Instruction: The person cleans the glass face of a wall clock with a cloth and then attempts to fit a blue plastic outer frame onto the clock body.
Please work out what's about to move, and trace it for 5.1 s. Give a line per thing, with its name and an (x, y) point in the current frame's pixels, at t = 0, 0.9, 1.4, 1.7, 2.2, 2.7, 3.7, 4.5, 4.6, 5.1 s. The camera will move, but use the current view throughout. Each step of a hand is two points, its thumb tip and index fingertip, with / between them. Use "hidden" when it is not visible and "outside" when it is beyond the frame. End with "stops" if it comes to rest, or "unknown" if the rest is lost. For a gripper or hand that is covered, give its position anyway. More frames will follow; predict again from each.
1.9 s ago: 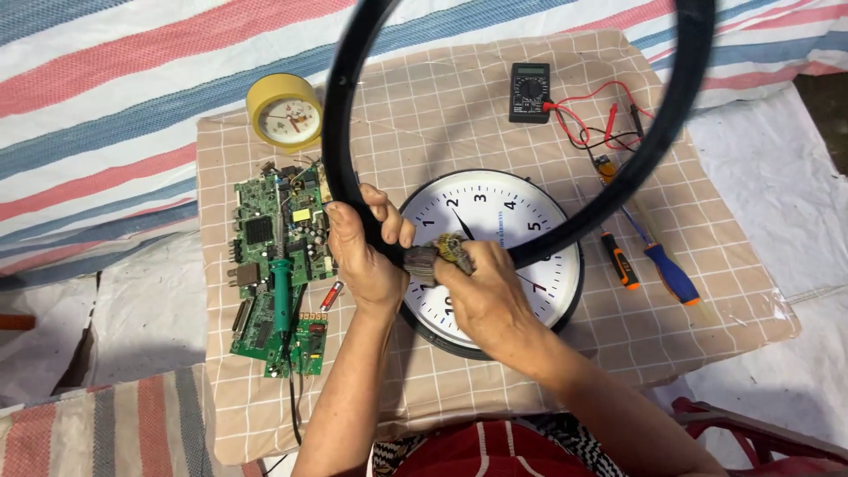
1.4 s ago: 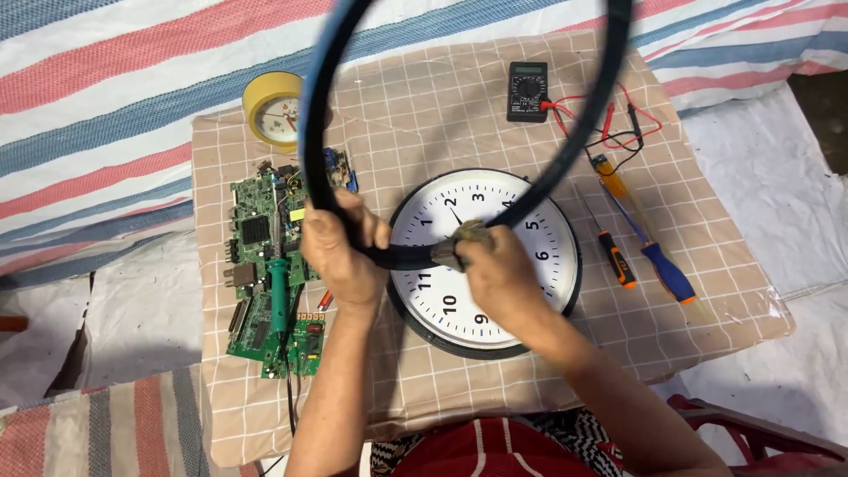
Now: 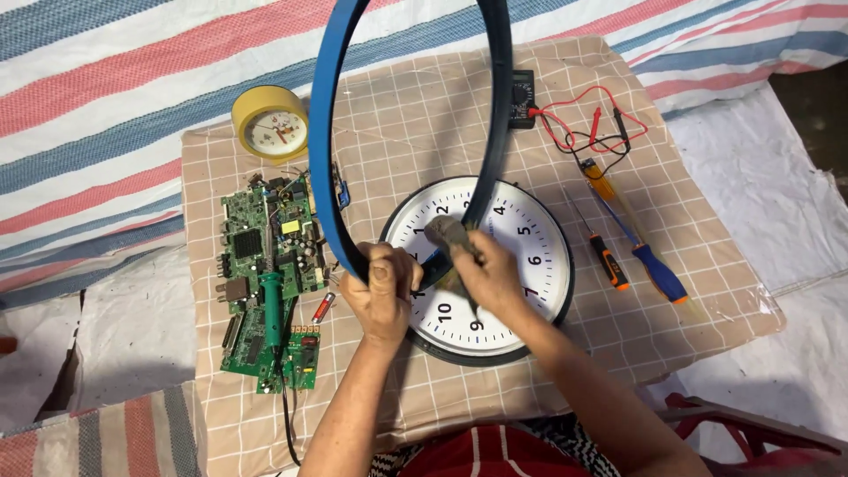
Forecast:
blue plastic clock frame ring: (411, 119) (407, 105) (450, 125) (430, 126) (424, 105) (455, 109) (485, 184) (468, 99) (455, 103) (405, 131)
gray-brown cloth: (450, 241) (503, 194) (500, 194) (462, 243) (494, 197) (495, 206) (553, 127) (488, 217) (481, 219) (574, 175)
left hand: (379, 259)/(403, 273) (442, 260)/(434, 249) (453, 280)/(458, 297) (424, 266)/(434, 286) (461, 259)/(428, 240) (397, 256)/(421, 262) (440, 325)/(433, 341) (420, 234)/(398, 195) (413, 253)/(422, 228) (327, 244)/(352, 222)
right hand: (445, 255)/(445, 250) (507, 195)/(521, 192) (503, 200)/(517, 182) (455, 251)/(463, 239) (489, 208)/(500, 196) (499, 202)/(509, 204) (562, 137)/(571, 122) (482, 217)/(484, 210) (479, 215)/(475, 214) (617, 154)/(614, 152)

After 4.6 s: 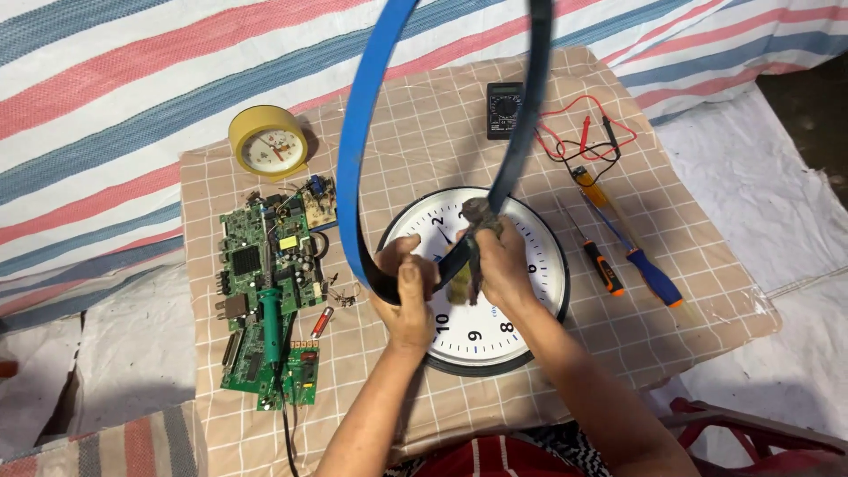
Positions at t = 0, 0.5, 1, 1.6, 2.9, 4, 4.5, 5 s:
blue plastic clock frame ring: (445, 119) (397, 148) (456, 184) (510, 201) (500, 208) (536, 222) (509, 228) (484, 228)
gray-brown cloth: (476, 231) (564, 184) (557, 138) (545, 131) (454, 241) (438, 202) (534, 149) (561, 127)
left hand: (409, 265)/(417, 241) (324, 259)/(348, 237) (363, 330)/(400, 300) (442, 296)/(463, 290) (433, 258)/(426, 267) (401, 268)/(415, 225) (387, 271)/(394, 234) (370, 286)/(362, 230)
right hand: (474, 226)/(470, 225) (603, 164)/(600, 162) (571, 135)/(581, 141) (575, 94)/(580, 106) (499, 196)/(495, 174) (440, 206)/(425, 181) (519, 147)/(528, 126) (560, 125)/(564, 99)

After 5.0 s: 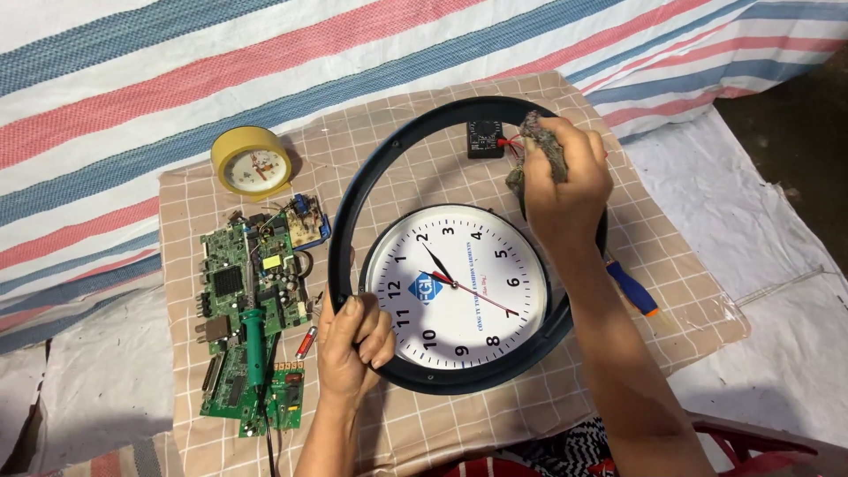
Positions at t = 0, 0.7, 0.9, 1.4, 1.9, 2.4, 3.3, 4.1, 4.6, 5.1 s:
blue plastic clock frame ring: (469, 245) (449, 233) (439, 216) (471, 291) (468, 269) (462, 261) (479, 304) (481, 290) (485, 274) (482, 293)
gray-brown cloth: (539, 150) (591, 183) (581, 196) (558, 177) (464, 182) (491, 185) (567, 224) (412, 238) (516, 205) (573, 201)
left hand: (357, 305)/(349, 249) (343, 307)/(322, 253) (334, 302)/(318, 257) (362, 291)/(356, 238) (381, 299)/(361, 246) (367, 298)/(344, 251) (356, 298)/(343, 243) (391, 305)/(372, 253) (362, 311)/(341, 257) (350, 298)/(341, 250)
right hand: (538, 148)/(541, 123) (600, 161)/(600, 166) (585, 171)/(591, 172) (546, 175)/(553, 159) (470, 188)/(452, 161) (494, 177)/(491, 154) (565, 218)/(559, 209) (425, 243)/(403, 222) (523, 193)/(518, 180) (574, 187)/(581, 185)

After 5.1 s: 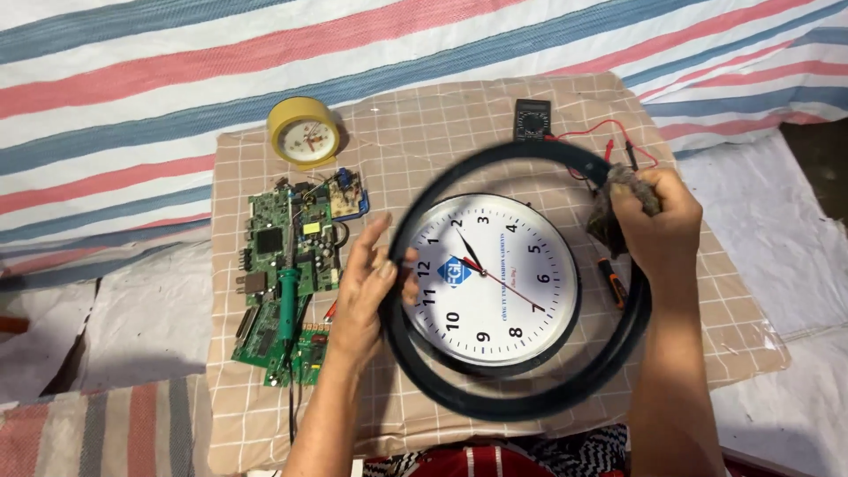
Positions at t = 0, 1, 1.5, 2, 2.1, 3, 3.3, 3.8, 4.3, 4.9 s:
blue plastic clock frame ring: (515, 281) (517, 270) (472, 254) (452, 246) (459, 244) (515, 275) (509, 276) (500, 243) (518, 292) (442, 199)
gray-brown cloth: (620, 201) (547, 212) (612, 206) (567, 203) (570, 201) (545, 184) (572, 177) (621, 195) (526, 196) (635, 228)
left hand: (389, 266)/(383, 221) (393, 271)/(386, 231) (351, 272)/(341, 232) (346, 292)/(326, 243) (357, 292)/(353, 247) (431, 295)/(418, 245) (416, 293)/(403, 244) (382, 274)/(378, 242) (419, 287)/(410, 243) (318, 254)/(288, 216)
right hand: (623, 188)/(631, 187) (549, 192)/(557, 169) (599, 192)/(611, 185) (565, 193)/(575, 192) (567, 188)/(581, 182) (539, 173)/(550, 172) (565, 171)/(579, 171) (626, 183)/(638, 178) (520, 181)/(535, 178) (651, 218)/(682, 217)

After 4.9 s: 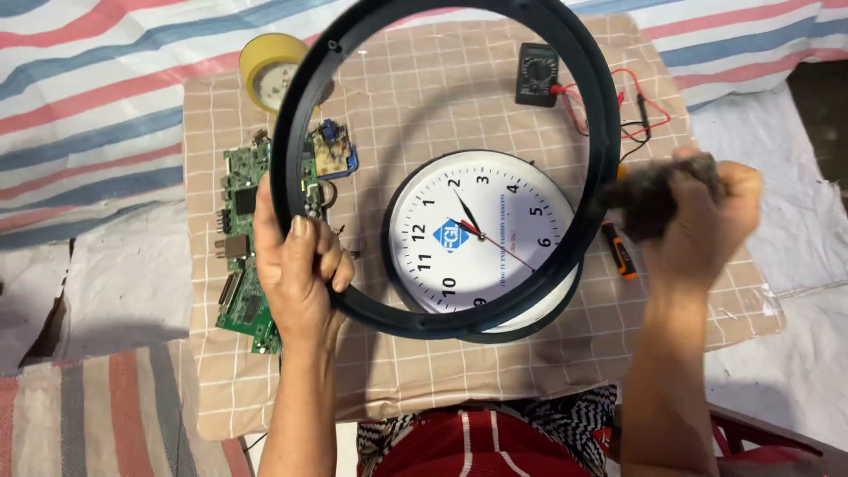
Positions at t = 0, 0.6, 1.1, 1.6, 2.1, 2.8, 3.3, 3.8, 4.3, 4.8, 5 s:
blue plastic clock frame ring: (444, 159) (481, 187) (530, 180) (541, 256) (491, 235) (489, 236) stops
gray-brown cloth: (656, 193) (620, 303) (643, 316) (657, 297) (608, 296) (593, 293) (594, 291) (591, 300) (589, 303) stops
left hand: (302, 222)/(265, 177) (338, 226)/(314, 188) (377, 228)/(367, 192) (380, 199)/(384, 164) (391, 213)/(375, 187) (403, 203)/(387, 182) (405, 205)/(395, 184) (408, 210)/(384, 196) (411, 231)/(385, 221) stops
right hand: (674, 182)/(710, 181) (608, 235)/(598, 229) (640, 259)/(635, 252) (657, 255)/(676, 208) (605, 249)/(608, 223) (580, 244)/(595, 233) (577, 240)/(593, 235) (577, 245)/(592, 244) (572, 255)/(592, 251) (574, 260)/(590, 252) (575, 262)/(582, 256)

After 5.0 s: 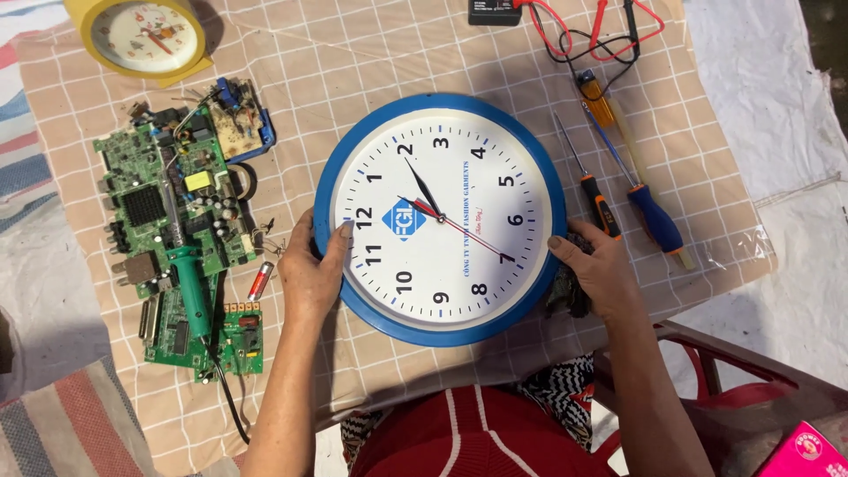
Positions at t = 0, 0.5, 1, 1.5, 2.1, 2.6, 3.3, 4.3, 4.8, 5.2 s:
gray-brown cloth: (567, 288) (568, 298) (561, 297) (558, 297) (586, 279) (593, 127) hidden (541, 107) (541, 107) hidden
clear round glass clock cover: hidden hidden hidden hidden (329, 17) (329, 17) (329, 17) (329, 17) (340, 18) outside
left hand: (352, 224)/(319, 209) (369, 259)/(354, 253) (367, 267)/(352, 252) (343, 261)/(302, 223) (354, 258)/(305, 227) (329, 287)/(296, 250) (278, 120)/(284, 116) (274, 27)/(270, 28) outside/(258, 11) outside
right hand: (551, 236)/(559, 222) (543, 245)/(547, 225) (533, 248)/(540, 230) (538, 249)/(552, 232) (578, 232)/(593, 213) (587, 97)/(592, 75) (437, 52)/(438, 19) (426, 80)/(432, 64) (426, 78)/(432, 64) (444, 64)/(447, 48)

